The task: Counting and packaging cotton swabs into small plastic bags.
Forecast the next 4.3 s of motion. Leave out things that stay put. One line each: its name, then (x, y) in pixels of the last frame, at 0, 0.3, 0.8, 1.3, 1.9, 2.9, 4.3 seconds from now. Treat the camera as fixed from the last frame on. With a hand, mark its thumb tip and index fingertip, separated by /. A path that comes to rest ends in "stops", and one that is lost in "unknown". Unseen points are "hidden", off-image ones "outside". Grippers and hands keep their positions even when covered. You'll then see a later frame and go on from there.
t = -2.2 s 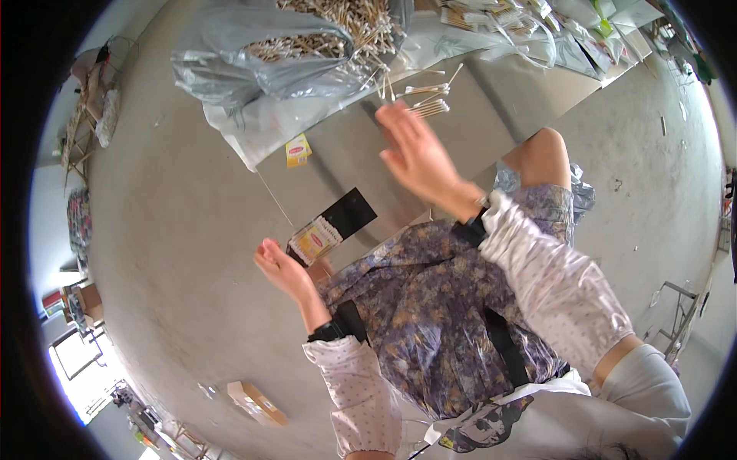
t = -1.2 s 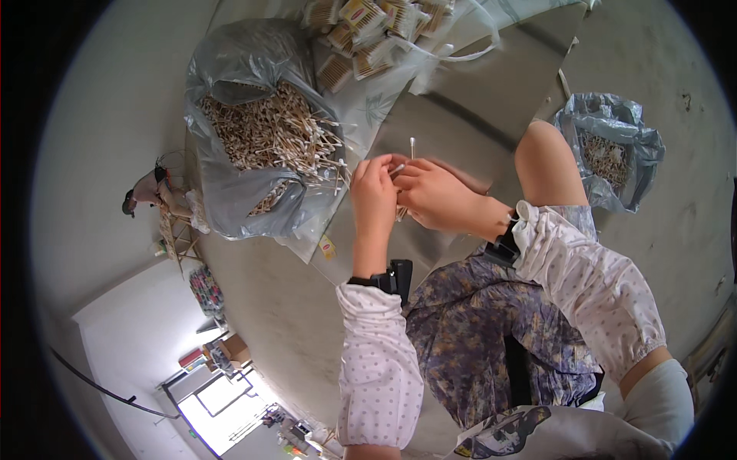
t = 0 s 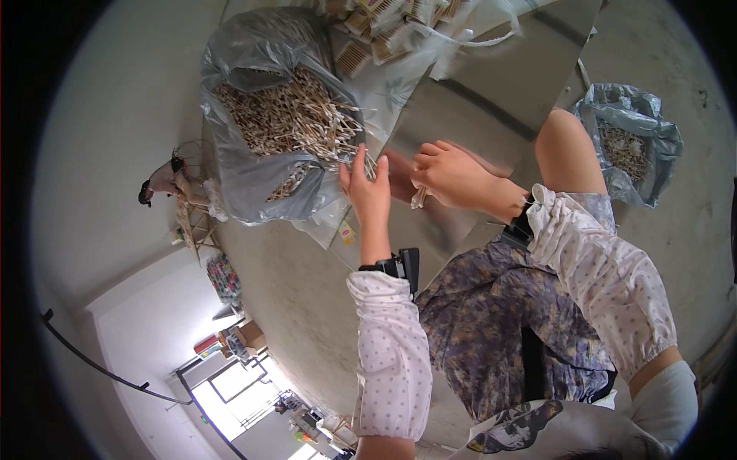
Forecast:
main bunch of cotton swabs: (419, 197) (421, 195) (424, 196) (424, 195) (424, 195) (430, 186) (430, 186)
few loose cotton swabs: (368, 166) (377, 166) (398, 177) stops
left hand: (381, 161)/(360, 149) (390, 170)/(378, 157) (396, 210)/(392, 203) (394, 198)/(387, 197) (395, 200)/(392, 201) (380, 196)/(377, 198) (426, 198)/(406, 186)
right hand: (429, 189)/(423, 187) (430, 188)/(425, 185) (434, 187)/(426, 184) (431, 186)/(428, 184) (434, 187)/(428, 183) (478, 113)/(475, 113) (647, 171)/(645, 152)

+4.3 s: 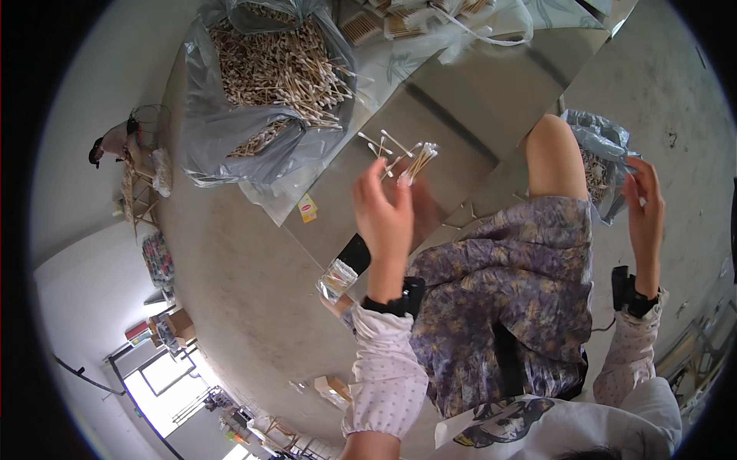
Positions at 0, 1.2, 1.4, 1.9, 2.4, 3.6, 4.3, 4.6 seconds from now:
main bunch of cotton swabs: (418, 163) (397, 168) (397, 167) (396, 158) (392, 175) (385, 192) (391, 187) (395, 182)
few loose cotton swabs: (385, 149) (377, 150) (378, 154) (374, 160) (375, 174) hidden hidden hidden
left hand: (408, 178)/(387, 162) (381, 174)/(376, 146) (380, 173)/(376, 149) (374, 176)/(370, 158) (377, 172)/(378, 157) (386, 202)/(376, 184) (374, 206)/(371, 201) (362, 211)/(359, 207)
right hand: (623, 181)/(623, 164) (407, 167)/(398, 153) (407, 166)/(400, 154) (411, 159)/(407, 153) (406, 169)/(398, 160) (406, 183)/(385, 169) (411, 177)/(404, 172) (418, 172)/(411, 169)

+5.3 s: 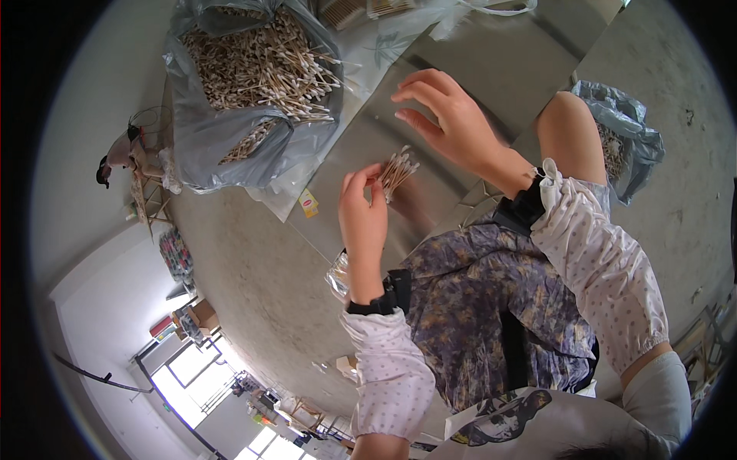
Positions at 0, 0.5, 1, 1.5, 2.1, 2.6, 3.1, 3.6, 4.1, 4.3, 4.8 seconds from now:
main bunch of cotton swabs: (396, 172) (390, 158) (382, 169) (387, 159) (396, 173) (398, 167) (398, 176) stops
left hand: (380, 181)/(378, 167) (423, 151)/(360, 138) (452, 185)/(384, 168) (402, 152)/(346, 132) (432, 172)/(367, 159) (438, 167)/(368, 150) (425, 178)/(358, 161) (408, 186)/(401, 186) (351, 202)/(333, 193) (336, 215)/(330, 198) (337, 201)/(331, 177)
right hand: (401, 118)/(401, 101) (418, 123)/(416, 108) (415, 135)/(411, 126) (417, 134)/(416, 124) (416, 141)/(415, 131) (418, 139)/(415, 129) (418, 142)/(415, 130) (434, 184)/(408, 140) (424, 177)/(405, 133) (410, 166)/(408, 125) (397, 120)/(389, 105)

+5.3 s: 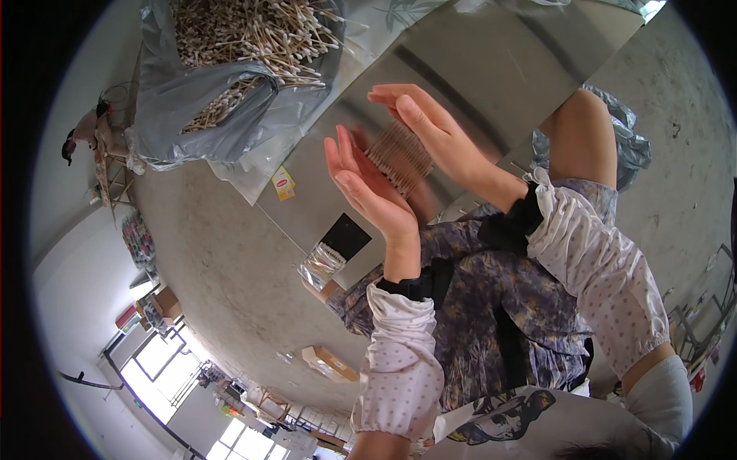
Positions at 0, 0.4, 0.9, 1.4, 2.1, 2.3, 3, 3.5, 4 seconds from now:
left hand: (330, 175)/(328, 140) (355, 209)/(339, 169) (333, 183)/(330, 145) (460, 173)/(383, 142) (454, 166)/(380, 139) unknown
right hand: (401, 99)/(375, 95) (426, 108)/(393, 104) (416, 98)/(382, 95) (436, 97)/(418, 97) (451, 144)/(450, 157) stops

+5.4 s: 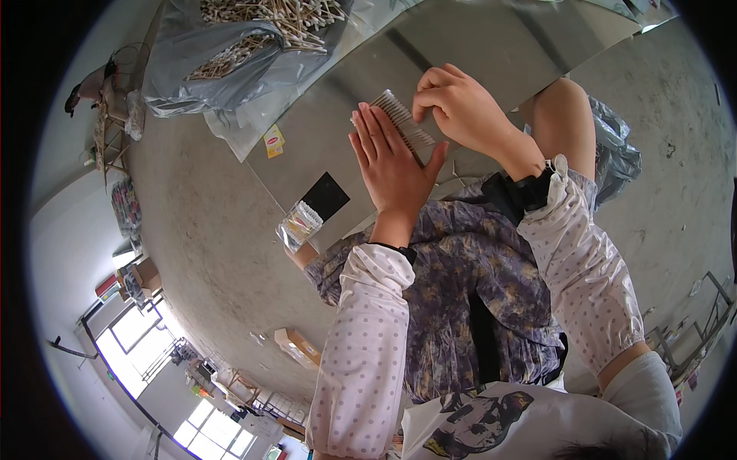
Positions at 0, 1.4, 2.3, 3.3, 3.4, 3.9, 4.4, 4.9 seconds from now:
main bunch of cotton swabs: hidden hidden (400, 127) (397, 138) (402, 138) (375, 154) (385, 153) (381, 152)

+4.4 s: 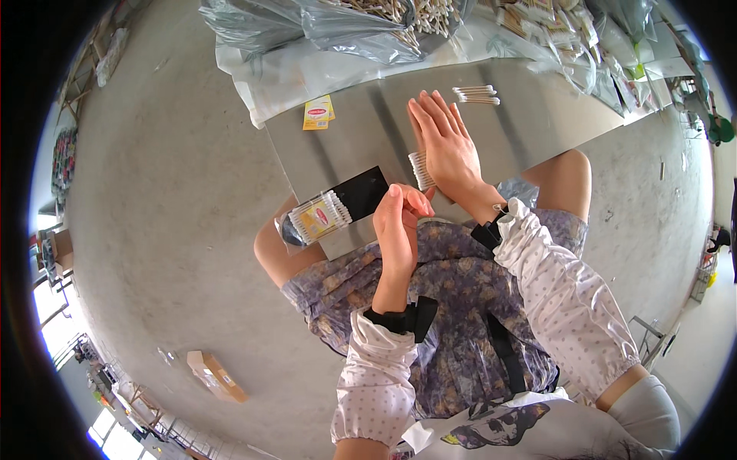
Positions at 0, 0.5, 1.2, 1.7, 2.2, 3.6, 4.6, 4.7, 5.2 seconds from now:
main bunch of cotton swabs: (424, 169) (418, 167) (355, 197) hidden hidden hidden hidden hidden hidden
small plastic bag with yellow label: (314, 219) (314, 219) (335, 207) (331, 209) (331, 208) hidden (364, 209) stops
small bunch of cotton swabs: (476, 94) (476, 94) (476, 94) (476, 94) (476, 94) (463, 128) (470, 131) (472, 131) (478, 133)
handful of loose cotton swabs: hidden hidden hidden hidden hidden (400, 14) (441, 72) (442, 76) (444, 95)
left hand: (384, 185)/(415, 209) (292, 216)/(298, 207) (296, 184)/(310, 189) (298, 183)/(308, 187) (282, 194)/(304, 199) (434, 44)/(419, 18) (436, 101)/(438, 73) (436, 101)/(439, 75) (428, 125)/(433, 109)
right hand: (429, 135)/(416, 101) (417, 132)/(405, 103) (356, 161)/(333, 133) (331, 174)/(308, 148) (362, 164)/(351, 143) (466, 140)/(462, 136) (467, 132)/(465, 128) (468, 132)/(465, 128) (473, 132)/(472, 131)

